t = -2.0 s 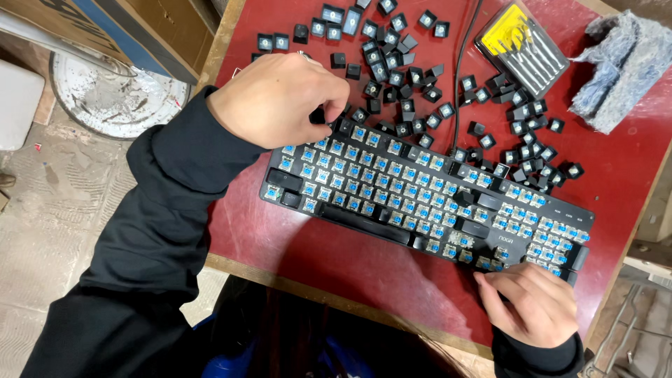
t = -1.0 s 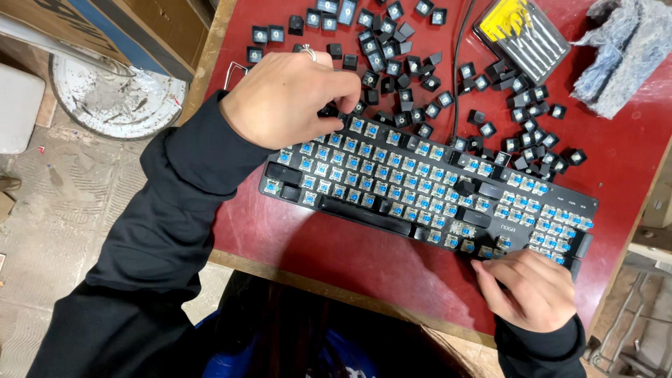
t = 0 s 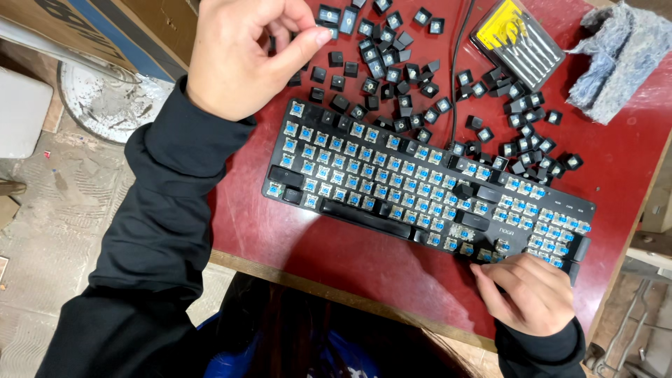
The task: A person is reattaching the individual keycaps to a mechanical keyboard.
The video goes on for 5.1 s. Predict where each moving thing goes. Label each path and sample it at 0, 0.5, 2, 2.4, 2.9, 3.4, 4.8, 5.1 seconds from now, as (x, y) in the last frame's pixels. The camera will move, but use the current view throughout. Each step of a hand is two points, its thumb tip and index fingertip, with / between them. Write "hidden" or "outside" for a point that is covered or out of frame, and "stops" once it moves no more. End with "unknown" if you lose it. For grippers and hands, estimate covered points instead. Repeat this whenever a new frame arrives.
left hand: (326, 28)/(308, 38) (335, 43)/(318, 50) (307, 48)/(301, 64) (289, 56)/(287, 46) (276, 72)/(283, 62) (310, 51)/(328, 40) (290, 66)/(296, 58) (296, 57)/(315, 51)

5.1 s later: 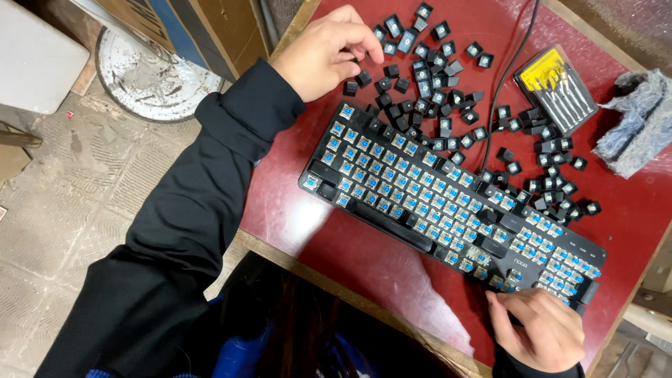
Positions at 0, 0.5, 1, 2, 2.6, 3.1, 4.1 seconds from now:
black keycap: (349, 64) (349, 64) (349, 66) (351, 110) stops
left hand: (356, 63)/(378, 61) (339, 30)/(355, 38) (350, 71)/(361, 55) (344, 112)/(360, 99) (345, 114)/(360, 95) (343, 114)/(360, 96) (364, 81)/(387, 81)

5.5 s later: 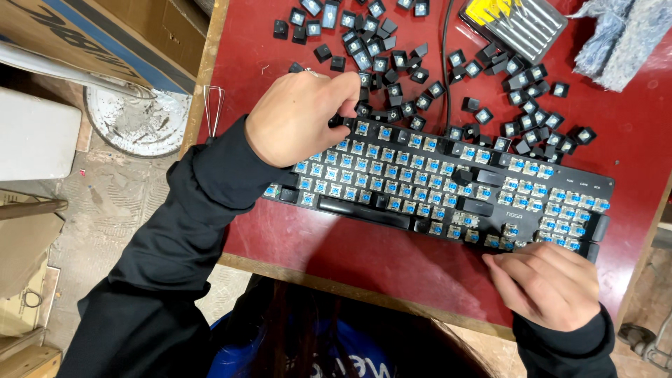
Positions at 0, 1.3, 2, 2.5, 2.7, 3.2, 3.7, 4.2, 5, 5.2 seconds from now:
left hand: (342, 121)/(345, 109) (306, 53)/(299, 39) (331, 75)/(335, 70) (341, 81)/(352, 65) (355, 90)/(350, 61) (373, 103)/(392, 65) (383, 132)/(410, 98) (379, 134)/(398, 103) (332, 49)/(336, 28) (355, 70)/(364, 54)

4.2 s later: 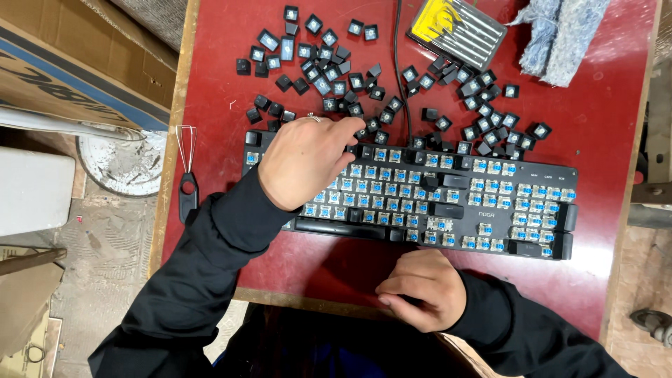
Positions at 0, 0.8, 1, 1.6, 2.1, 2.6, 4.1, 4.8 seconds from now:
left hand: (347, 156)/(359, 126) (284, 86)/(283, 68) (312, 101)/(316, 86) (332, 111)/(345, 91) (330, 108)/(341, 84) (340, 109)/(345, 102) (333, 110)/(343, 103) (348, 197)/(340, 204)

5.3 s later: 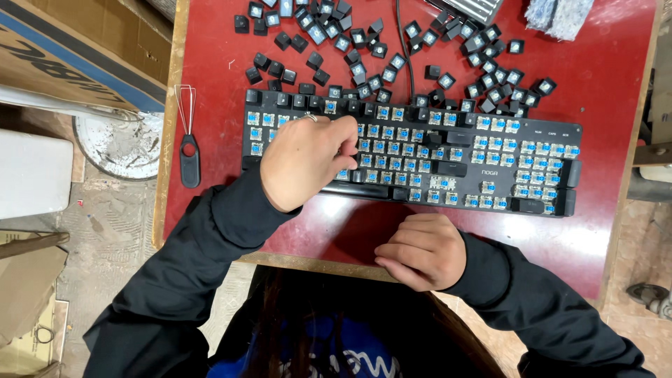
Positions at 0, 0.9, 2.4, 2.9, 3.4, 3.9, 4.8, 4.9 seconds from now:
black keycap: (433, 72) (433, 72) (433, 72) (433, 72) (433, 72) (433, 72) (446, 93) (450, 106)
left hand: (354, 162)/(341, 156) (351, 155)/(345, 149) (330, 140)/(315, 142) stops
right hand: (378, 258)/(377, 257) (381, 255)/(377, 253) (435, 91)/(428, 84) (433, 81)/(428, 81) (457, 85)/(444, 67) (450, 78)/(444, 60) (446, 96)/(446, 90) (443, 115)/(446, 101)

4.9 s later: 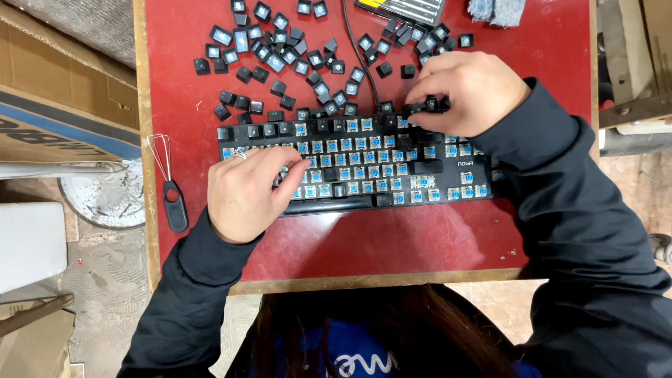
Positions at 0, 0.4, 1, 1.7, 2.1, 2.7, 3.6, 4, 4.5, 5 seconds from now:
black keycap: (414, 108) (403, 120) (405, 120) (402, 120) (402, 121) hidden hidden hidden hidden hidden
black keycap: (388, 122) (388, 122) (388, 122) (388, 122) (388, 122) (398, 118) (411, 114) (398, 108) (416, 123) (353, 62)
blue keyboard switch: hidden hidden hidden hidden hidden hidden hidden (408, 111) (429, 126) (462, 137)
left hand: (304, 159)/(293, 162) (304, 158)/(294, 162) (303, 158)/(294, 163) (304, 158)/(294, 162) (370, 145)/(366, 136) (387, 119)/(383, 125) (392, 112)/(398, 114) (404, 117)/(401, 99) (423, 130)/(422, 113) (389, 91)/(381, 66)
right hand: (410, 116)/(411, 103) (403, 125)/(405, 112) (411, 119)/(412, 105) (395, 129)/(397, 109) (404, 128)/(403, 110) (420, 115)/(418, 96) (412, 122)/(411, 102) (395, 122)/(405, 109) (411, 136)/(428, 127) (449, 142)/(461, 130)

